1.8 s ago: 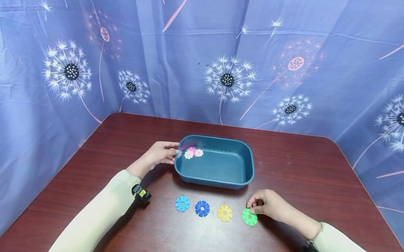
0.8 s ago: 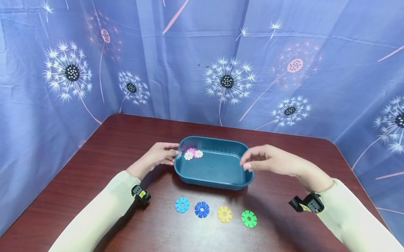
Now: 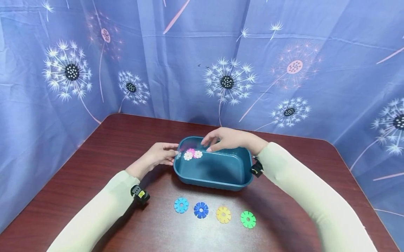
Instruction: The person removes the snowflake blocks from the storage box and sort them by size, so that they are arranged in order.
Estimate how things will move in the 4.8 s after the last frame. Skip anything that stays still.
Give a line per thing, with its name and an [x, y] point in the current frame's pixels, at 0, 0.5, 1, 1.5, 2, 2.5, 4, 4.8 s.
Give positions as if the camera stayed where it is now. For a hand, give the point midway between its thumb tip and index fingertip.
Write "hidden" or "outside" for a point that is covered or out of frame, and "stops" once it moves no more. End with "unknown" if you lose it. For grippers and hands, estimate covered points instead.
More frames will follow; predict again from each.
small white snowflake block: [188, 156] [188, 156] [188, 157] [189, 159] [204, 148] [230, 164] [269, 211] [279, 224]
right hand: [207, 149] [193, 153] [190, 156] [193, 157] [208, 147] [234, 161] [273, 208] [283, 219]

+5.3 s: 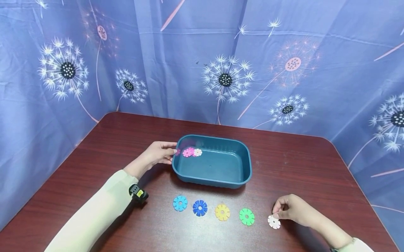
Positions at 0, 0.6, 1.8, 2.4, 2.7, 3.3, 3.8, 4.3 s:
small light pink snowflake block: [187, 153] [187, 153] [187, 153] [186, 154] [188, 155] [204, 149] [233, 150] [264, 177]
right hand: [278, 216] [264, 178] [192, 152] [189, 153] [190, 156] [208, 148] [237, 148] [269, 176]

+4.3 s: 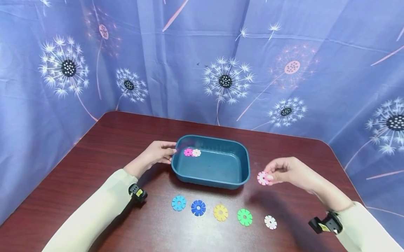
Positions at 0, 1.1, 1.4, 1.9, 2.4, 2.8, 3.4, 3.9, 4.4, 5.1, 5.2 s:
small light pink snowflake block: [263, 178] [294, 224] stops
small magenta snowflake block: [188, 152] [188, 152] [188, 152] [188, 152] [188, 152] [188, 152] [188, 152] [188, 152] [188, 158] [206, 146] [211, 146]
right hand: [268, 177] [298, 222] [297, 221] [297, 220] [278, 167] [227, 141] [197, 147] [191, 152] [191, 158] [210, 144] [216, 144]

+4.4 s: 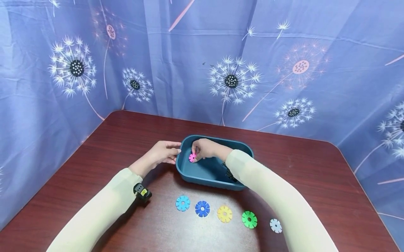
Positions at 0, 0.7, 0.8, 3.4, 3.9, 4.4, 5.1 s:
small magenta snowflake block: [193, 158] [211, 147] [216, 147] [323, 232] stops
right hand: [195, 158] [215, 145] [221, 145] [323, 216] [266, 159] [215, 148] [200, 154]

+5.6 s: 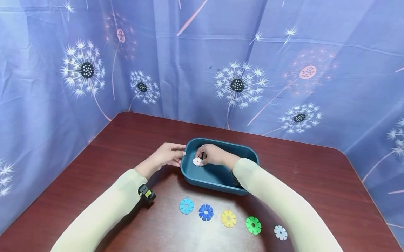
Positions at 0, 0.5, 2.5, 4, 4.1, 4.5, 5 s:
small white snowflake block: [198, 161] [197, 155] [331, 224] [356, 246] stops
right hand: [200, 161] [198, 154] [337, 224] unknown

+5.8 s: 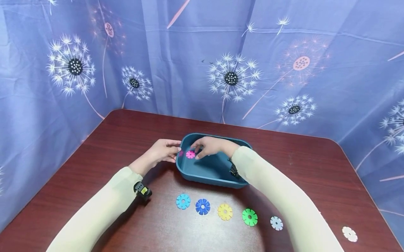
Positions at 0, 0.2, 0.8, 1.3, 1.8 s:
small bright pink snowflake block: [191, 155] [191, 155] [192, 158] [196, 152] [230, 150]
right hand: [195, 153] [194, 153] [195, 158] [200, 150] [231, 147]

